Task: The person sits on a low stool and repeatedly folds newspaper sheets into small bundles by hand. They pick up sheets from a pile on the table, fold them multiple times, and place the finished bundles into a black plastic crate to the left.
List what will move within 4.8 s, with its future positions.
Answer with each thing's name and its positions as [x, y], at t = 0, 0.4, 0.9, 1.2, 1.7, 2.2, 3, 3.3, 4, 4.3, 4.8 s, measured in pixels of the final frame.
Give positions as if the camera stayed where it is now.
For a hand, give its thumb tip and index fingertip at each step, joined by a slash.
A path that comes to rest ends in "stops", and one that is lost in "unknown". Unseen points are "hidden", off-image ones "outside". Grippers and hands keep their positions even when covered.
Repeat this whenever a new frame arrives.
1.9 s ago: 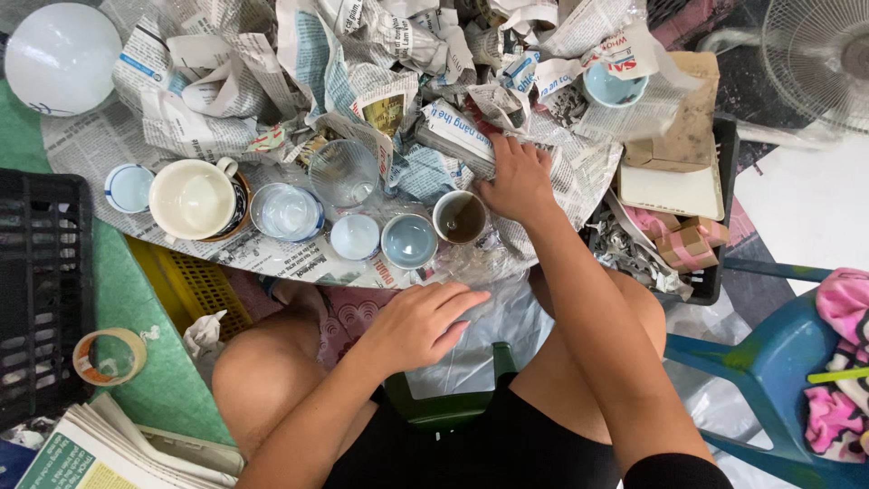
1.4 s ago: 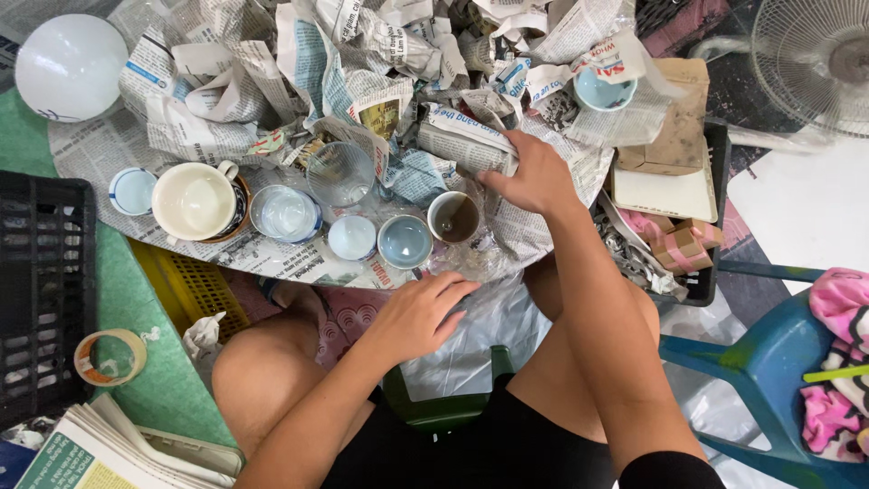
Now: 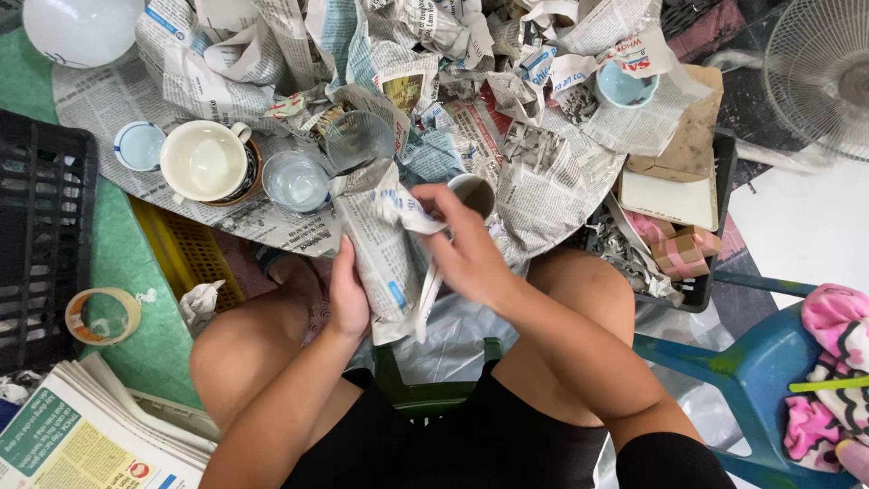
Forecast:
newspaper sheet with blue headline: [382, 247] [408, 248] [433, 223] [440, 203] [605, 187] [623, 290] [555, 295] [535, 292] [475, 302] [424, 277] [394, 210]
tall clear drinking glass: hidden hidden [395, 235] [367, 240] [363, 248] [480, 106] [495, 106] [493, 104] [500, 124] stops
left hand: [342, 239]/[379, 221] [355, 236]/[392, 223] [363, 221]/[388, 210] [347, 224]/[373, 204] [308, 226]/[385, 201] [502, 132]/[475, 65] [499, 140]/[484, 88] [497, 134]/[483, 84] [440, 269]/[436, 251] [374, 248]/[367, 238] [332, 228]/[339, 242]
right hand: [422, 231]/[413, 198] [450, 223]/[437, 203] [492, 192]/[482, 173] [536, 164]/[533, 142] [709, 141]/[695, 117] [722, 218]/[674, 215] [591, 223]/[554, 222] [553, 224]/[525, 219] [501, 222]/[476, 202] [493, 221]/[478, 199] [468, 187]/[502, 108]

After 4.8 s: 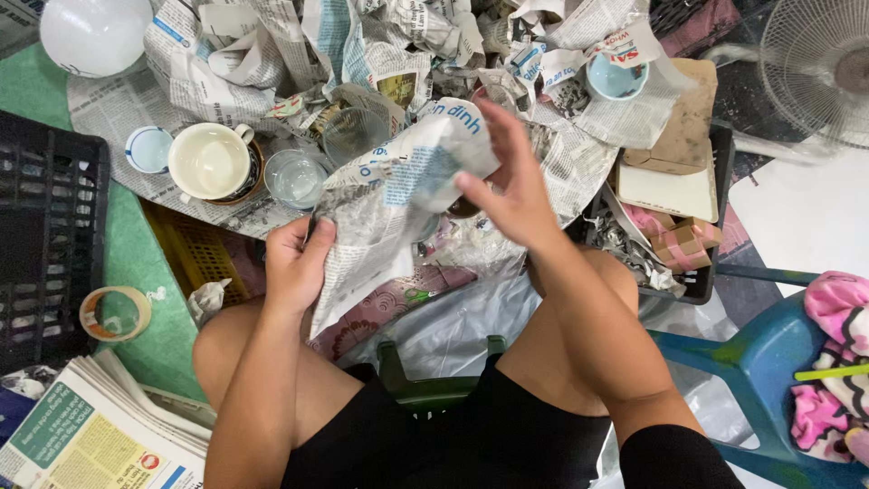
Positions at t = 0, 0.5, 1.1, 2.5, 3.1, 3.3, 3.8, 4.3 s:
newspaper sheet with blue headline: [390, 204] [363, 218] [379, 166] [406, 241] [405, 296] [401, 291] [419, 252] [422, 270]
left hand: [331, 223]/[339, 237] [304, 226]/[361, 213] [294, 202]/[303, 200] [309, 215]/[297, 192] [383, 258]/[378, 250] [384, 246]/[377, 236] [356, 236]/[344, 234] [348, 245]/[337, 224]
right hand: [458, 178]/[488, 101] [392, 240]/[384, 196] [444, 185]/[441, 201] [459, 188]/[474, 126] [422, 258]/[404, 217] [413, 236]/[406, 220] [463, 187]/[454, 179] [457, 216]/[444, 205]

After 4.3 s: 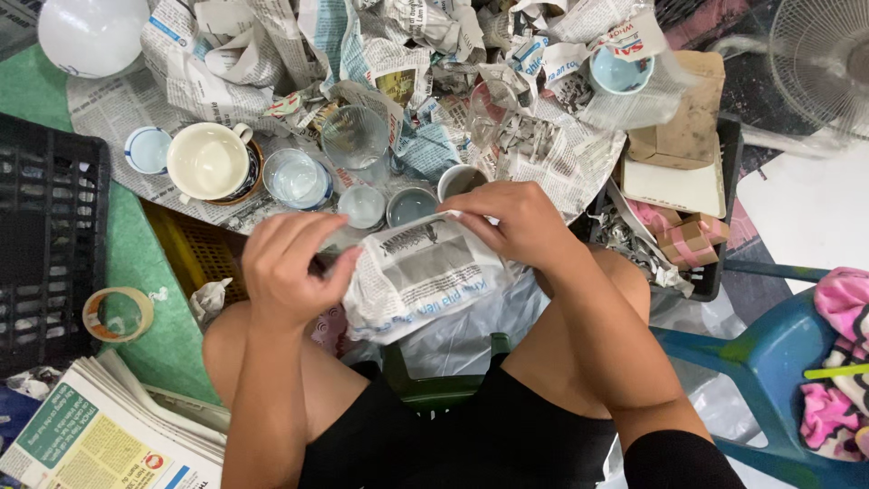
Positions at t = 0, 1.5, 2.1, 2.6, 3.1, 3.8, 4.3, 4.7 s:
newspaper sheet with blue headline: [424, 272] [426, 257] [392, 270] [408, 244] [398, 227] [397, 252] [393, 235] [406, 274]
left hand: [348, 247]/[336, 226] [342, 227]/[313, 240] [370, 229]/[364, 220] [363, 221]/[355, 224] [349, 215]/[353, 208] [339, 230]/[348, 235] [326, 243]/[342, 223] [385, 241]/[383, 232]
right hand: [460, 216]/[446, 205] [486, 182]/[479, 172] [435, 246]/[425, 210] [440, 226]/[437, 181] [442, 201]/[432, 197] [451, 209]/[440, 208] [436, 216]/[436, 204] [418, 238]/[412, 211]

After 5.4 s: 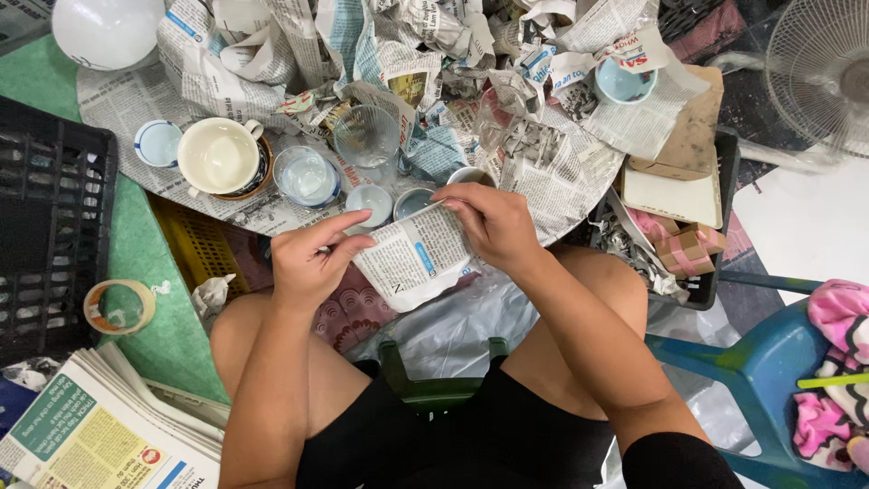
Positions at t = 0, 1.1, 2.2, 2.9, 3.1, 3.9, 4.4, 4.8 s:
newspaper sheet with blue headline: [414, 258] [408, 216] [405, 232] [408, 207] [407, 212] [411, 226] [410, 247] [422, 262]
left hand: [371, 236]/[361, 211] [381, 232]/[381, 223] [345, 235]/[354, 247] [367, 219]/[358, 184] [360, 216]/[357, 192] [368, 222]/[366, 214] [405, 247]/[398, 234] [417, 245]/[406, 244]
right hand: [446, 201]/[439, 193] [452, 217]/[447, 188] [463, 206]/[452, 219] [452, 204]/[460, 187] [446, 211]/[459, 153] [455, 188]/[446, 185] [426, 238]/[419, 221] [430, 227]/[425, 214]

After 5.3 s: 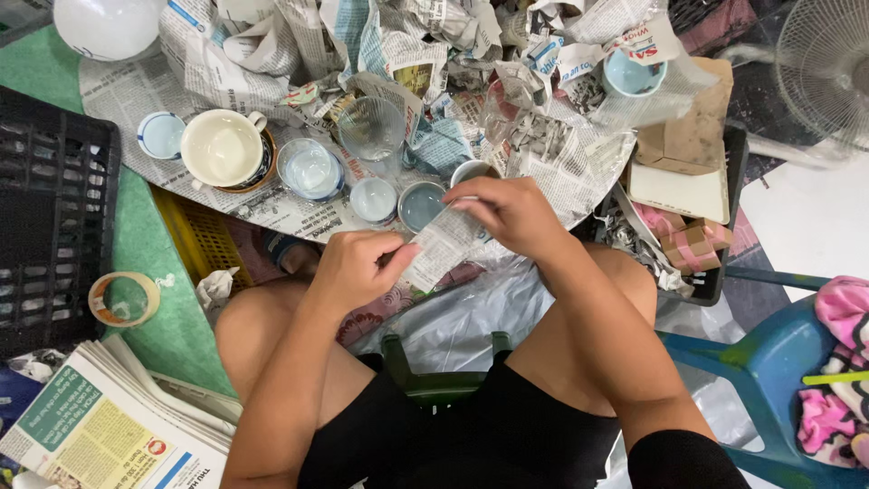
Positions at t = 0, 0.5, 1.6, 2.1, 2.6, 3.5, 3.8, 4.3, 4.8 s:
newspaper sheet with blue headline: [439, 247] [401, 208] [422, 231] [395, 233] [381, 224] [379, 230] [394, 218] [400, 209] [392, 220]
left hand: [418, 250]/[398, 258] [392, 220]/[382, 211] [384, 239]/[405, 220] [369, 219]/[372, 206] [373, 232]/[368, 220] [356, 235]/[378, 224] [375, 222]/[376, 201] [380, 217]/[378, 202] [388, 224]/[383, 211]
right hand: [456, 209]/[450, 199] [421, 235]/[428, 212] [429, 219]/[425, 192] [399, 218]/[391, 206] [390, 210]/[384, 202] [406, 230]/[397, 211] [408, 217]/[405, 186] [410, 211]/[399, 202] [416, 210]/[403, 200]

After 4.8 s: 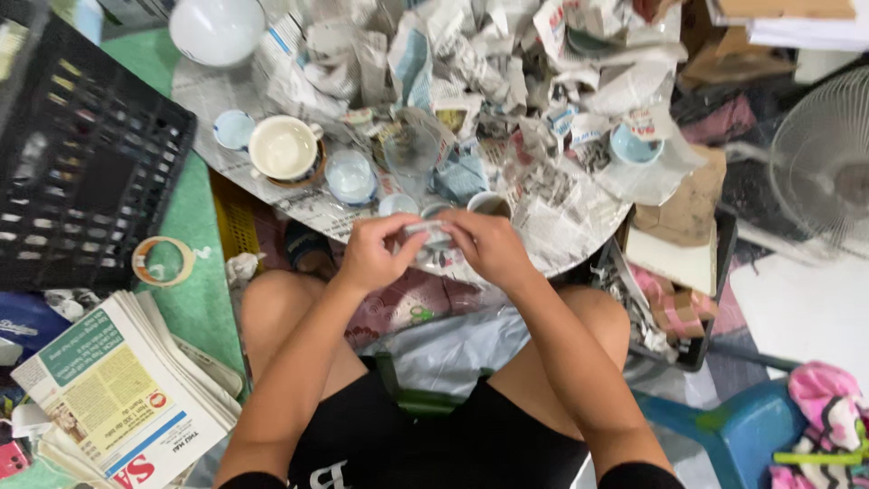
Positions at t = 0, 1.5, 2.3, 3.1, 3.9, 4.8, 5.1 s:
newspaper-wrapped white dish: [563, 211] [563, 211] [563, 211] [563, 211] [575, 236] [427, 273] [424, 268]
left hand: [423, 235]/[421, 223] outside/[1, 252] [351, 303]/[352, 281] [468, 255]/[485, 227] [492, 283]/[518, 265] [391, 233]/[435, 250] [396, 266]/[415, 248]
right hand: [448, 228]/[439, 218] [190, 456]/[139, 412] [328, 364]/[320, 329] [551, 243]/[618, 209] [568, 243]/[593, 227] [466, 299]/[465, 292] [443, 281]/[434, 265]

